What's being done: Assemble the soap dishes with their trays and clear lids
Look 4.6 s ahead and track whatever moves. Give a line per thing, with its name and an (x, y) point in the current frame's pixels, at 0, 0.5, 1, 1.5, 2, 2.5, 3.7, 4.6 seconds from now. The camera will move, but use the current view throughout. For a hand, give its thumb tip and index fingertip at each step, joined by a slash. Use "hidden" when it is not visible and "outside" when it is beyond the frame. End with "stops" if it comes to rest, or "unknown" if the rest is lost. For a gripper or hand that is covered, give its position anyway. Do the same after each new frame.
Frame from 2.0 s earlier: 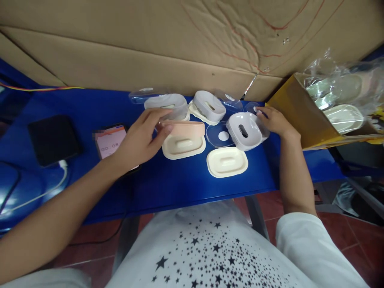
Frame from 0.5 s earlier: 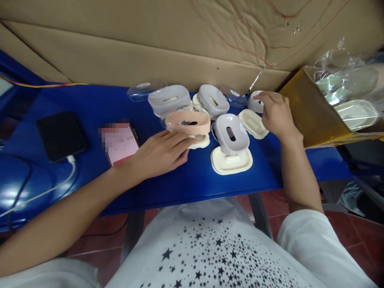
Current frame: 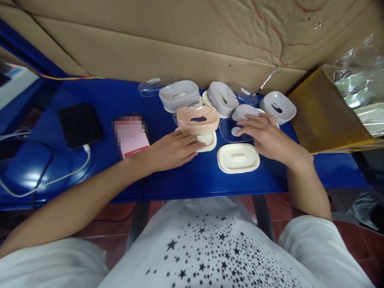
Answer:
pink slotted soap tray: (198, 118) (198, 118) (198, 118) (198, 122) (211, 157) (212, 166) (216, 166) (235, 153)
gray slotted soap tray: (248, 116) (262, 119) stops
cream soap dish base: (238, 158) (236, 158) (212, 166) (212, 166) (212, 166) (213, 168) (217, 166) (234, 153)
cream soap dish base: (201, 140) (200, 141) (193, 135) stops
clear lid with sticker: (233, 130) (233, 130) (232, 128) (229, 129) (229, 129) (229, 129) (213, 160) (234, 150)
left hand: (196, 151)/(205, 146) (197, 156)/(205, 147) (204, 168)/(206, 157) (191, 135)/(195, 129) (209, 178)/(209, 175) (202, 179)/(205, 181) (201, 175)/(214, 165) (197, 163)/(201, 151)
right hand: (254, 136)/(236, 136) (234, 170)/(227, 170) (230, 142)/(224, 140) (223, 142)/(214, 126) (220, 175)/(213, 173) (224, 185)/(217, 177) (227, 183)/(214, 155) (240, 168)/(230, 155)

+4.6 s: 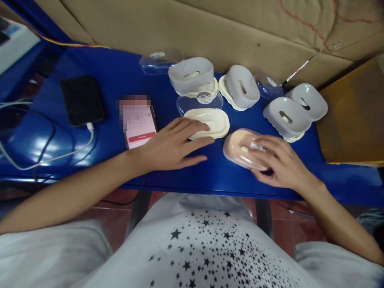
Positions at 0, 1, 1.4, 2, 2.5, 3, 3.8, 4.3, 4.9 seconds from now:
pink slotted soap tray: (246, 150) (264, 128) stops
gray slotted soap tray: (242, 86) (242, 86) (242, 86) (242, 86) (242, 86) (242, 86) (235, 118) (215, 165) (211, 161)
gray slotted soap tray: (287, 118) (291, 116) (295, 120) (312, 144) (295, 122) stops
cream soap dish base: (246, 150) (263, 129) stops
cream soap dish base: (207, 123) (204, 129) (203, 129) (202, 129) (203, 129) (197, 126) stops
cream soap dish base: (290, 136) (290, 136) (290, 136) (290, 136) (302, 152) (233, 167) (215, 162) (215, 177) (215, 177)
clear lid with sticker: (248, 148) (267, 125) stops
left hand: (205, 157)/(211, 144) (197, 144)/(201, 143) (197, 144)/(201, 142) (198, 145)/(202, 142) (198, 145)/(202, 143) (206, 171)/(216, 161) (201, 178)/(216, 163) (201, 182)/(203, 167) (190, 122)/(191, 100)
right hand: (250, 168)/(242, 153) (294, 127)/(285, 123) (283, 136)/(288, 123) (298, 157)/(304, 145) (294, 160)/(301, 149) (240, 185)/(231, 178) (241, 143)/(232, 123) (223, 188)/(210, 173) (223, 188)/(210, 167)

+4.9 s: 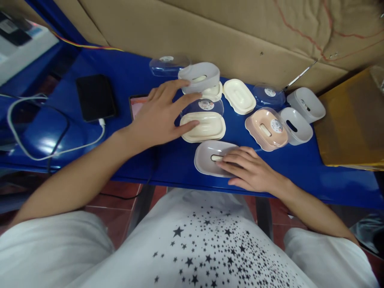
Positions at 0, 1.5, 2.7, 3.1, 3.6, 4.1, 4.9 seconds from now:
gray slotted soap tray: (217, 158) (221, 154) (224, 156) (224, 155) (233, 156) (226, 126) (222, 116)
gray slotted soap tray: (295, 126) (295, 126) (295, 126) (295, 126) (295, 126) (295, 126) (282, 175)
cream soap dish base: (203, 126) (203, 126) (203, 126) (203, 126) (206, 123) (199, 88) (224, 159)
cream soap dish base: (217, 159) (221, 155) (222, 155) (222, 155) (233, 156) (226, 128) (221, 118)
clear lid with sticker: (203, 106) (222, 151) (225, 153) (225, 152) (235, 154) (227, 123) (223, 113)
left hand: (197, 122)/(199, 101) (212, 171)/(217, 150) (212, 172)/(232, 155) (212, 171)/(234, 157) (192, 138)/(201, 124) (189, 112)/(187, 110) (205, 166)/(203, 167)
right hand: (227, 185)/(215, 164) (231, 175)/(228, 143) (233, 176)/(228, 152) (233, 174)/(233, 150) (237, 176)/(241, 148) (229, 145)/(236, 116) (281, 193)/(286, 181)

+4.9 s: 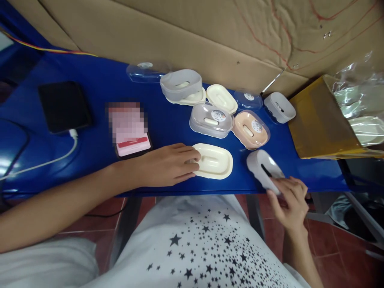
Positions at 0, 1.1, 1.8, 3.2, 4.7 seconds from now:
gray slotted soap tray: (266, 170) (208, 160) (208, 160) (190, 149) (203, 155)
cream soap dish base: (211, 161) (206, 161) (207, 160) (190, 150) (202, 156)
cream soap dish base: (222, 98) (222, 98) (236, 96) (240, 153) (243, 148)
clear lid with sticker: (248, 100) (248, 100) (248, 100) (248, 100) (203, 152)
left hand: (194, 170)/(192, 171) (194, 172)/(208, 156) (194, 174)/(207, 141) (178, 163)/(185, 145) (194, 176)/(201, 133)
right hand: (267, 187)/(269, 176) (248, 125)/(247, 118) (234, 128)/(231, 105) (249, 155)/(242, 143) (209, 174)/(200, 147)

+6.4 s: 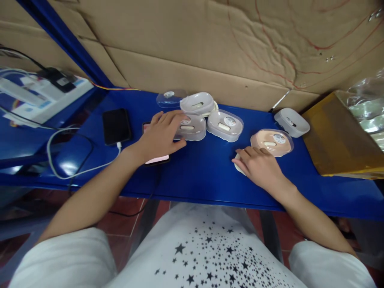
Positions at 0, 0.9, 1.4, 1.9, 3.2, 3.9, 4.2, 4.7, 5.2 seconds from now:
gray slotted soap tray: (197, 104) (217, 121) (219, 153) (233, 162) (225, 155) (223, 154) (226, 154) (226, 155) (224, 160)
cream soap dish base: (244, 163) (228, 163) (233, 171) (233, 164) (224, 157) stops
clear lid with sticker: (171, 98) (171, 98) (171, 98) (171, 98) (171, 98) (183, 98) (189, 97) (229, 151) (225, 156)
left hand: (183, 137)/(188, 119) (209, 135)/(219, 131) (215, 170)/(229, 164) (216, 172)/(222, 164) (211, 167)/(216, 163) unknown
right hand: (234, 159)/(238, 152) (236, 160)/(230, 152) (235, 168)/(228, 154) (245, 181)/(240, 165) (230, 173)/(219, 162) (234, 169)/(224, 158) (237, 167)/(248, 141) (239, 169)/(236, 147) (242, 168)/(238, 148)

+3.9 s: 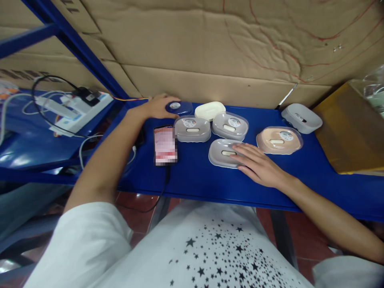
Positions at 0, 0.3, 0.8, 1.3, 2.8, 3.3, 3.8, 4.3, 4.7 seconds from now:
gray slotted soap tray: (228, 153) (230, 152) (231, 154) (229, 158) (217, 157) stops
gray slotted soap tray: (302, 118) (302, 118) (302, 118) (302, 118) (306, 106) (236, 143) (227, 149) (234, 161) (249, 186)
cream soap dish base: (210, 110) (210, 110) (210, 110) (210, 110) hidden (221, 159) (226, 151) (235, 162) (250, 187)
clear lid with sticker: (187, 103) (191, 101) (233, 150) (229, 155) (227, 168) stops
right hand: (239, 168)/(228, 156) (243, 165)/(250, 139) (244, 168)/(240, 145) (247, 166)/(241, 147) (319, 117)/(317, 112) (254, 159)/(247, 151) (239, 165)/(227, 154) (246, 170)/(236, 170) (259, 198)/(246, 199)

